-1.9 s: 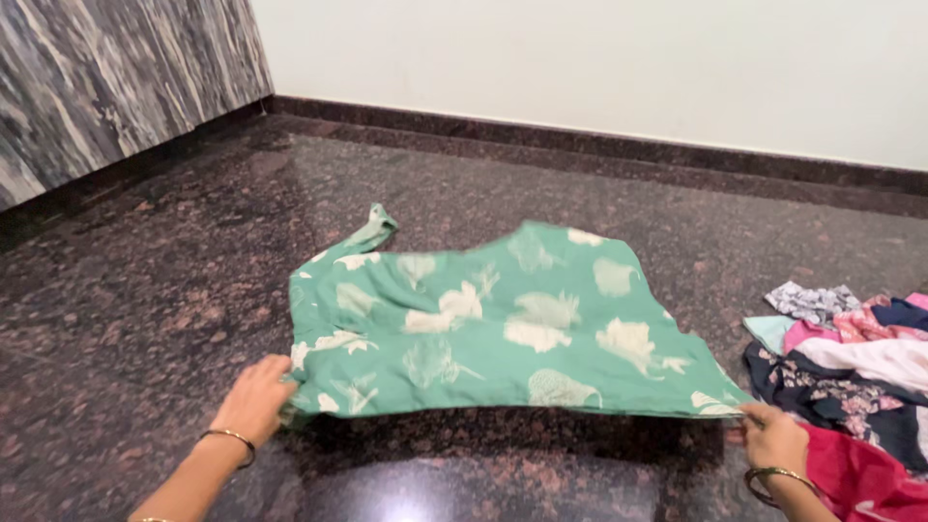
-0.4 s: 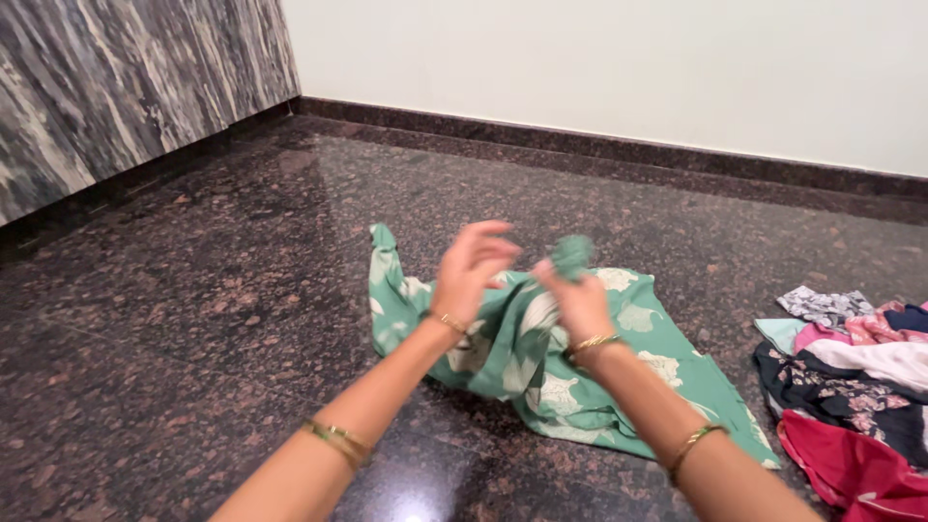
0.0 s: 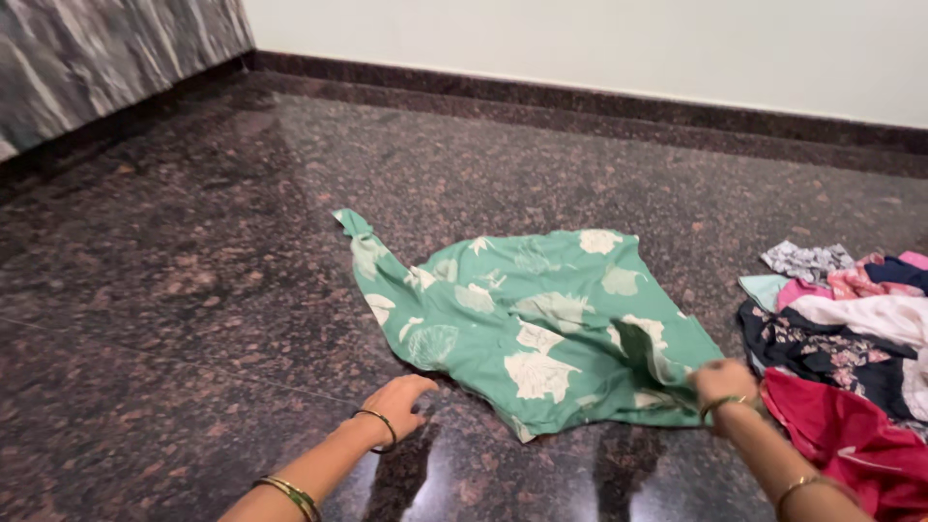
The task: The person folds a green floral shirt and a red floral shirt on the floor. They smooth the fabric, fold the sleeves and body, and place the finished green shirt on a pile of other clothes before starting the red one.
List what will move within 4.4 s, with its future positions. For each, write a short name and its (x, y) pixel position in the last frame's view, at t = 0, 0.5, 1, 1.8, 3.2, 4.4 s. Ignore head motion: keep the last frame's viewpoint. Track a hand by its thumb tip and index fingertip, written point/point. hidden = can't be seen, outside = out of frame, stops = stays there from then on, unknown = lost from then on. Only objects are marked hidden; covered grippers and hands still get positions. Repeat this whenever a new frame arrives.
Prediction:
green floral shirt: (536, 326) (548, 316) (575, 305) outside outside (480, 300)
left hand: (419, 416)/(433, 387) (478, 405)/(478, 353) (447, 246)/(438, 250) outside outside (314, 357)/(302, 339)
right hand: (689, 376)/(702, 369) (583, 349)/(579, 340) (677, 255)/(685, 244) unknown

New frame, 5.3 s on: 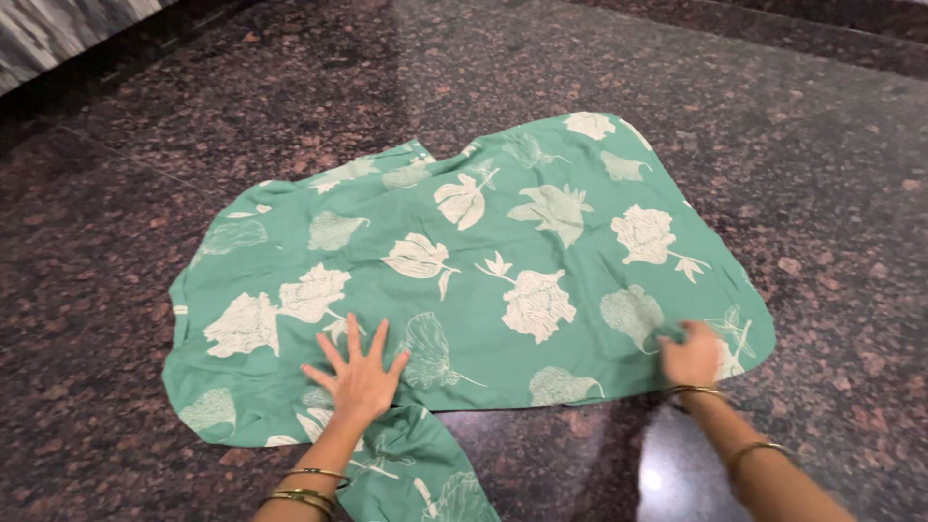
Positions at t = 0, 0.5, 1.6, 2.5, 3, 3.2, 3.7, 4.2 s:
green floral shirt: (471, 283) (479, 283) (450, 294) (438, 255) (451, 241) (449, 243) (446, 242) (421, 236)
left hand: (405, 358)/(380, 324) (327, 400)/(265, 448) outside (249, 381)/(229, 366) (229, 309)/(220, 303) (223, 318)/(226, 308) (201, 341)/(181, 316) (236, 359)/(187, 338)
right hand: (662, 337)/(682, 323) (711, 343)/(770, 374) (372, 435)/(363, 408) (390, 368)/(403, 356) (424, 333)/(431, 316) (434, 349)/(440, 329) (429, 301)/(440, 285) (337, 215)/(353, 206)

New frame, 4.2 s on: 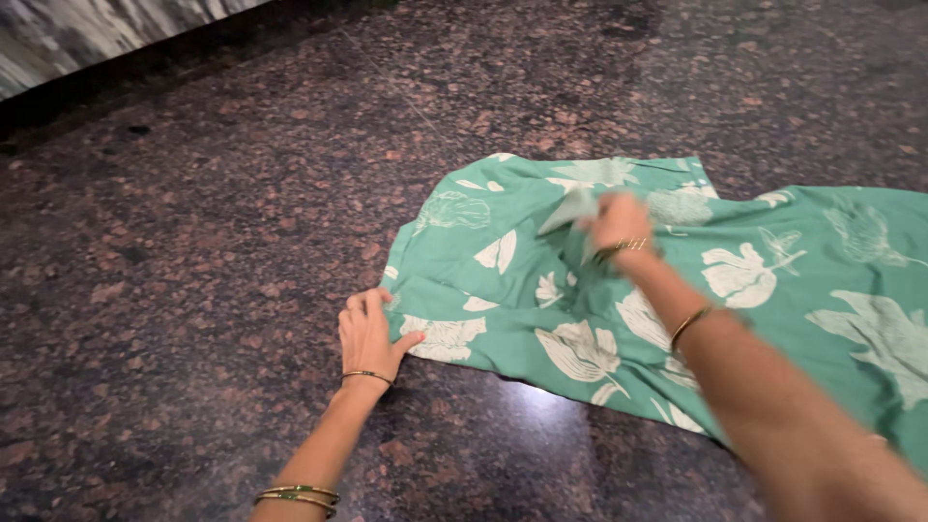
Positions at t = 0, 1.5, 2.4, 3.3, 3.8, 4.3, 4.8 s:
green floral shirt: (682, 297) (705, 325) (697, 303) (675, 307) (860, 410) (803, 398) (713, 384)
left hand: (420, 337)/(388, 297) (744, 465)/(744, 434) (729, 287)/(723, 265) (655, 401)/(733, 400) (688, 481)/(704, 428) (473, 400)/(470, 350) (536, 408)/(547, 363)
right hand: (574, 220)/(596, 216) outside/(858, 513) outside outside unknown

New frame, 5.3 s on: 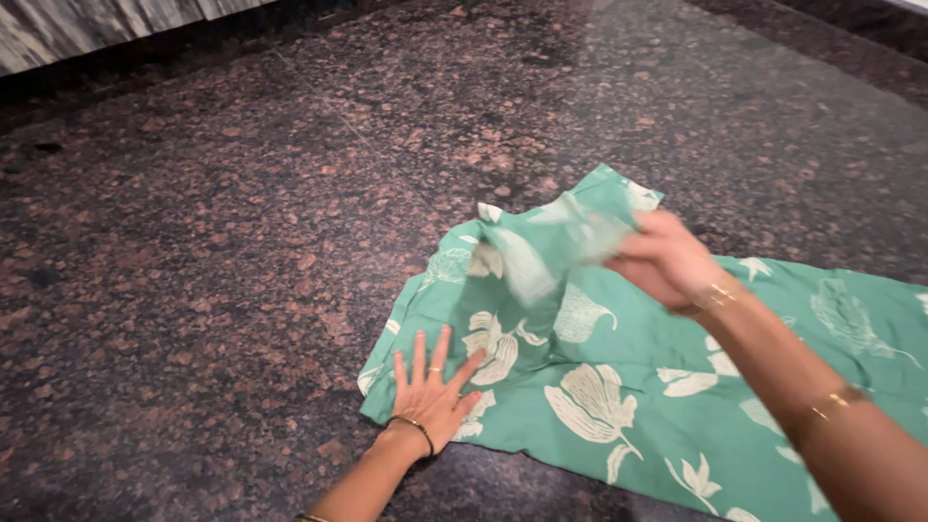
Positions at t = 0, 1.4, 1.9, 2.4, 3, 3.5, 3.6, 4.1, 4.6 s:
green floral shirt: (638, 370) (691, 369) (686, 368) (679, 370) (673, 365) (680, 370) (684, 368) (699, 364) (699, 364)
left hand: (474, 397)/(480, 353) (442, 398)/(459, 384) (412, 386)/(423, 374) (432, 383)/(431, 373) (511, 340)/(498, 335) (500, 420)/(500, 371) (487, 425)/(484, 377) (485, 434)/(486, 374) (605, 478)/(592, 410)
right hand: (621, 249)/(611, 244) (778, 411)/(778, 403) (742, 447)/(744, 404) (726, 438)/(737, 421) (741, 444)/(747, 407) (725, 452)/(746, 403) (711, 481)/(723, 426) (751, 482)/(747, 436) outside

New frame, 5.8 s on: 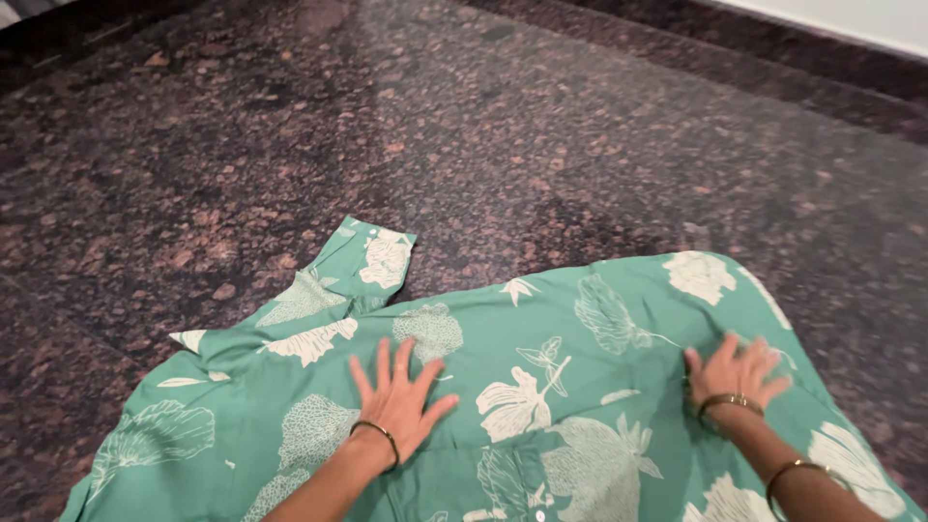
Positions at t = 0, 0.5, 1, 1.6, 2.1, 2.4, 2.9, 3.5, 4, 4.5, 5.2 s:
green floral shirt: (486, 413) (480, 413) (492, 422) (465, 468) (462, 486) (472, 486) (446, 481) (360, 492) (388, 495) (401, 511) (413, 499)
left hand: (445, 392)/(435, 356) (433, 333)/(432, 311) (431, 370)/(434, 350) (415, 506)/(437, 492) outside outside/(447, 515) outside/(224, 497) (20, 484)/(147, 463) (183, 467)/(183, 472) outside/(175, 510) (210, 411)/(182, 434)
right hand: (676, 353)/(706, 327) (487, 328)/(461, 307) (744, 292)/(729, 280) (816, 421)/(807, 396) (816, 484)/(802, 456) (710, 451)/(704, 428) (421, 389)/(434, 379) (173, 426)/(171, 411) outside (322, 455)/(312, 432) (315, 477)/(296, 440)

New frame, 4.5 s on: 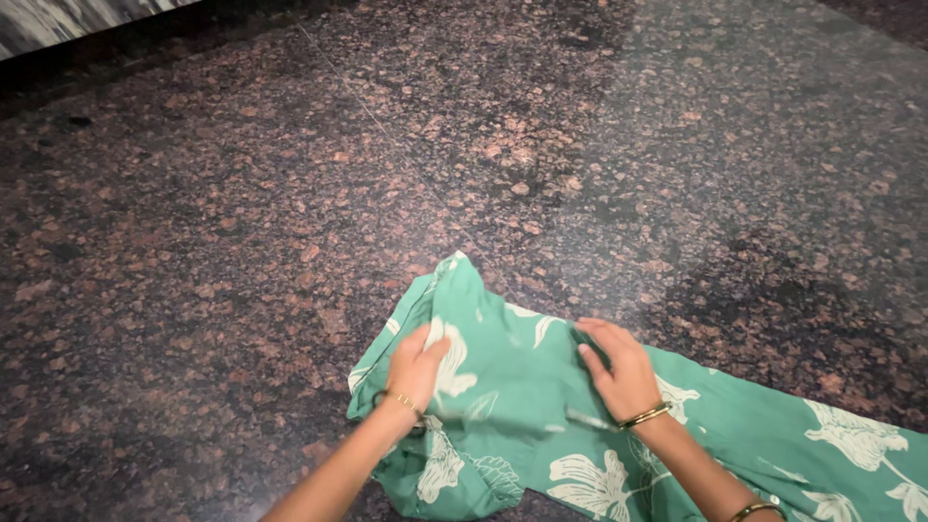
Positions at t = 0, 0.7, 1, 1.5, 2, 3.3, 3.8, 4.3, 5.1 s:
green floral shirt: (624, 428) (621, 425) (615, 420) (618, 425) (615, 422) (712, 464) (679, 471) (666, 478) (693, 468)
left hand: (447, 343)/(450, 335) (475, 279)/(449, 286) (431, 284)/(415, 294) (433, 270)/(434, 244) (435, 262)/(424, 267) (505, 416)/(528, 401) (418, 422)/(391, 422) (420, 359)/(434, 369) (460, 329)/(452, 331)
right hand: (584, 349)/(579, 328) (562, 364)/(554, 328) (563, 364)/(555, 328) (560, 362)/(558, 320) (561, 362)/(559, 320) (709, 482)/(691, 450) (555, 480)/(539, 455) (446, 460)/(455, 409) (756, 430)/(772, 420)

